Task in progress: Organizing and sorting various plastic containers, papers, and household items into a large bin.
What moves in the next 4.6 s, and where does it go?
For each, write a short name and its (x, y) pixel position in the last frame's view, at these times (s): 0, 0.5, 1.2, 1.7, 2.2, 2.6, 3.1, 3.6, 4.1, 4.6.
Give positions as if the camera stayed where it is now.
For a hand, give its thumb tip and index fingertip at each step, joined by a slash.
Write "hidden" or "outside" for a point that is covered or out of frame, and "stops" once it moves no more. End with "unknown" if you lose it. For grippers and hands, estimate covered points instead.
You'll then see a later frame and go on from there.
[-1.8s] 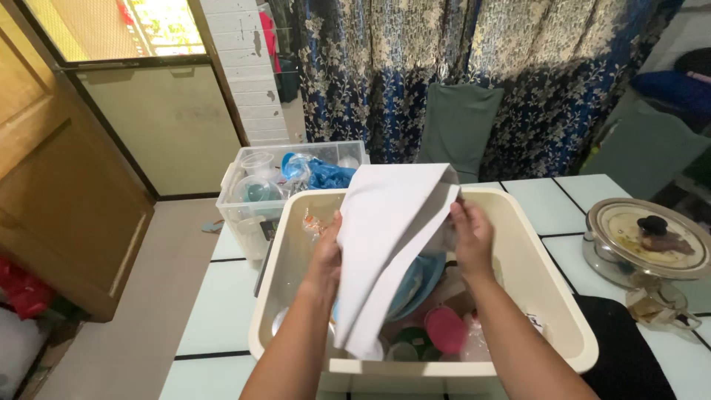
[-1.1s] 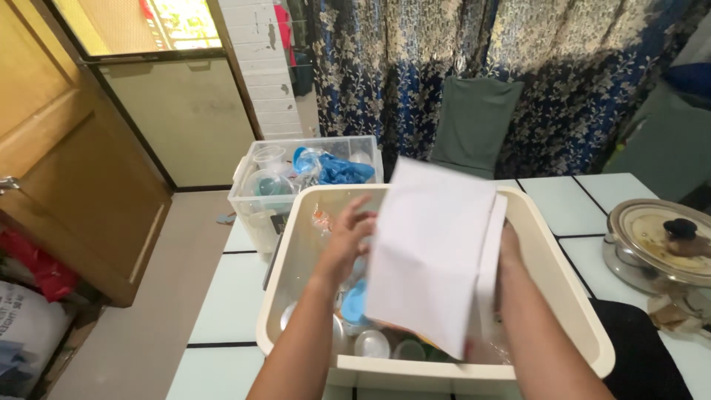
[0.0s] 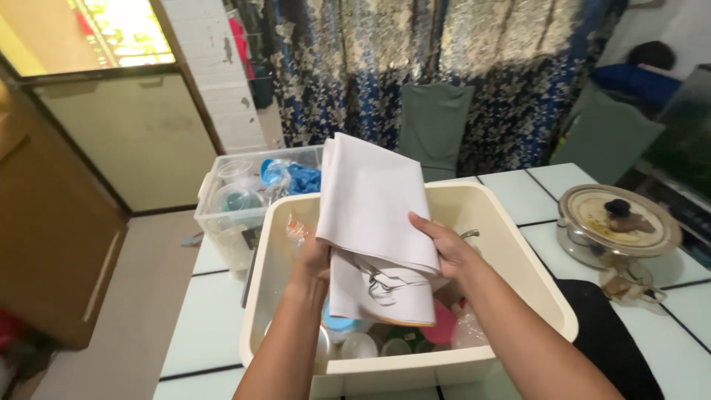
folded white sheet: (378, 228) (489, 223) (650, 315) (598, 329) stops
stack of blue plastic plates: (339, 317) (339, 317) (339, 317) (339, 317) (339, 317) (398, 271) (390, 259) (374, 253) (398, 218) (464, 185)
left hand: (334, 212)/(357, 204) (452, 208)/(457, 193) (625, 268)/(581, 222) (631, 262)/(600, 222) (465, 223)/(454, 186) (396, 302)/(379, 280) (385, 268)/(377, 255) (397, 280)/(398, 258) (344, 203)/(334, 198) (411, 193)/(397, 183)
right hand: (412, 212)/(397, 210) (539, 209)/(539, 192) (689, 311)/(685, 298) (628, 267)/(659, 237) (542, 228)/(550, 184) (422, 229)/(431, 210) (415, 241)/(416, 242) (401, 246)/(399, 256) (440, 220)/(433, 202) (510, 189)/(505, 166)

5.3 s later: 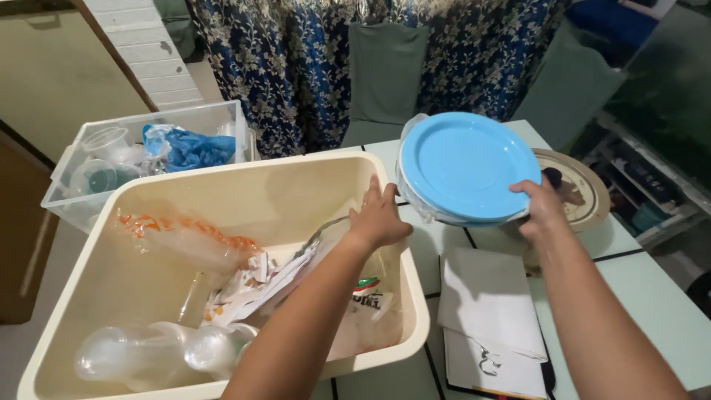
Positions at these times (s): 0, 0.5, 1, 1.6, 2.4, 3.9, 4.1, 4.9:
stack of blue plastic plates: (469, 167) (440, 196) (427, 217) (420, 226) stops
clear rectangular plastic lid: (298, 278) (298, 278) (298, 278) (298, 278) (269, 260) (393, 143) (490, 192) (500, 315)
left hand: (406, 231)/(395, 192) (371, 204)/(370, 170) (416, 206)/(400, 163) (397, 187)/(380, 143) (246, 242)/(235, 210) (342, 207)/(334, 186) (438, 235)/(422, 182) (429, 217)/(419, 162)
right hand: (513, 187)/(517, 164) (467, 212)/(475, 193) (448, 230)/(458, 212) (417, 187)/(438, 160) (296, 218)/(294, 201) (445, 174)/(448, 149) (546, 218)/(544, 194) (523, 258)/(546, 230)

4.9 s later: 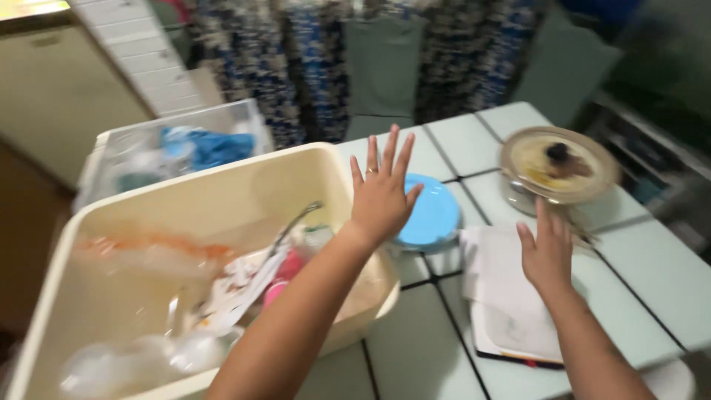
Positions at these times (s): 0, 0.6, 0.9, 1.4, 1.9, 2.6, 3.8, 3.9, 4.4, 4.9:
printed cookies graham banner: (242, 289) (267, 264) (267, 254) (254, 259) (216, 198) (239, 206) (211, 162) (212, 166) (226, 177) (199, 196)
left hand: (425, 189)/(411, 136) (279, 281)/(278, 267) (278, 278)/(278, 263) (280, 278)/(280, 268) (171, 200)/(181, 186) (239, 197)/(232, 193) (175, 170)/(173, 161) (166, 169)/(162, 163) (146, 179)/(175, 162) (127, 192)/(102, 163)
right hand: (519, 226)/(540, 198) (297, 214)/(274, 198) (283, 225)/(280, 226) (286, 171)/(291, 177) (276, 185)/(279, 163) (285, 203)/(275, 184) (289, 158)/(283, 166) (294, 163)/(286, 169) (330, 140)/(319, 126) (280, 125)/(265, 109)

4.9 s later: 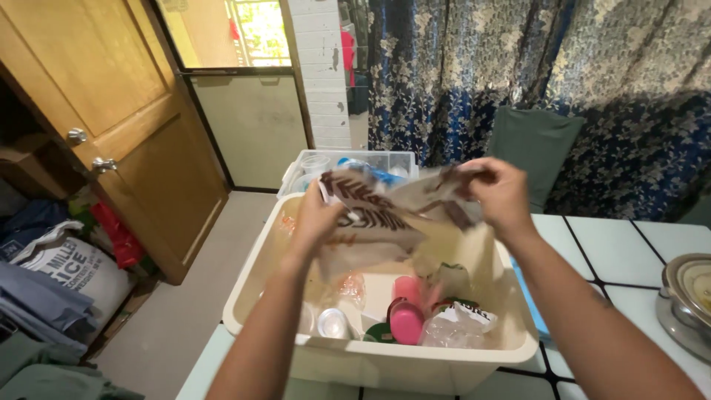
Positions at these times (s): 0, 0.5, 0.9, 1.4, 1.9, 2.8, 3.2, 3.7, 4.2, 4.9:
printed cookies graham banner: (389, 217) (412, 210) (407, 236) (434, 228) (383, 271) (367, 253) (371, 246) (368, 245) (386, 260) (369, 260)
left hand: (340, 198)/(331, 175) (328, 163)/(322, 154) (408, 165)/(395, 139) (364, 182)/(367, 177) (345, 288)/(340, 262) (323, 216)/(324, 207) (299, 210)/(299, 201) (293, 211)/(276, 197) (396, 272)/(403, 256) (394, 280)/(388, 256)
right hand: (467, 184)/(459, 170) (518, 104)/(513, 113) (461, 179)/(475, 153) (470, 166)/(469, 168) (414, 253)/(411, 235) (440, 237)/(439, 220) (446, 213)/(445, 202) (439, 228)/(437, 211) (415, 227)/(408, 225) (420, 228)/(410, 225)

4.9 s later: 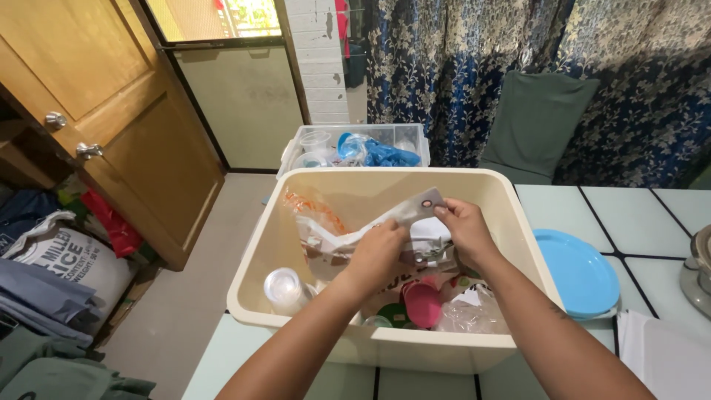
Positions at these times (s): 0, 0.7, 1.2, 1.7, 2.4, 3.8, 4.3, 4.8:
printed cookies graham banner: (383, 244) (399, 258) (394, 249) (397, 222) (394, 220) (380, 224) (366, 156) (347, 207)
left hand: (411, 266)/(404, 240) (417, 236)/(408, 232) (395, 216)/(387, 208) (348, 237)/(360, 206) (342, 238)/(356, 202) (369, 202)/(352, 174) (284, 137)/(293, 126) (228, 167)/(237, 175)
right hand: (435, 209)/(425, 206) (438, 216)/(424, 214) (444, 217)/(431, 206) (458, 145)/(445, 129) (456, 133)/(451, 128) (417, 137)/(418, 132) (451, 178)/(450, 154) (506, 142)/(496, 130)

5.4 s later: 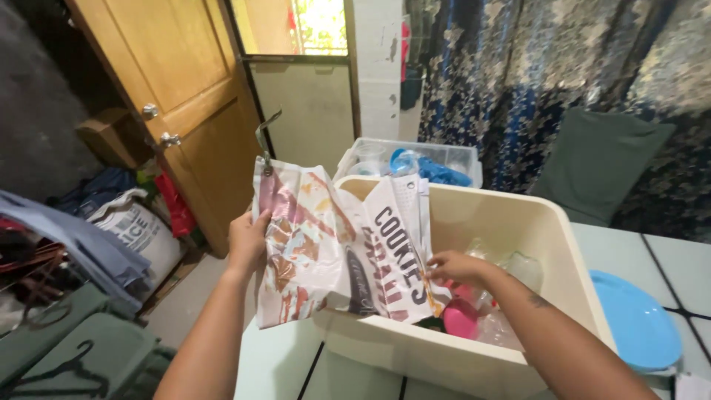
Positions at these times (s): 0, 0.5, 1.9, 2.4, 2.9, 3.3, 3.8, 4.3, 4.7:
printed cookies graham banner: (344, 247) (345, 240) (409, 220) (416, 231) (411, 255) (402, 290) (397, 288) (397, 287) (400, 298)
left hand: (268, 213)/(271, 219) (232, 226)/(232, 231) (281, 252)/(282, 258) (284, 254)/(285, 258) (273, 254)/(271, 251) (279, 269)/(274, 260) (438, 341)/(451, 300) (441, 344)/(454, 303) (440, 347)/(452, 305)
right hand: (428, 275)/(429, 264) (462, 245)/(457, 248) (532, 210)/(535, 213) (570, 251)/(573, 265) (575, 295)/(580, 316) (563, 353)/(567, 362) (556, 381)/(559, 383) (528, 257)/(523, 258) (526, 303)/(535, 302)

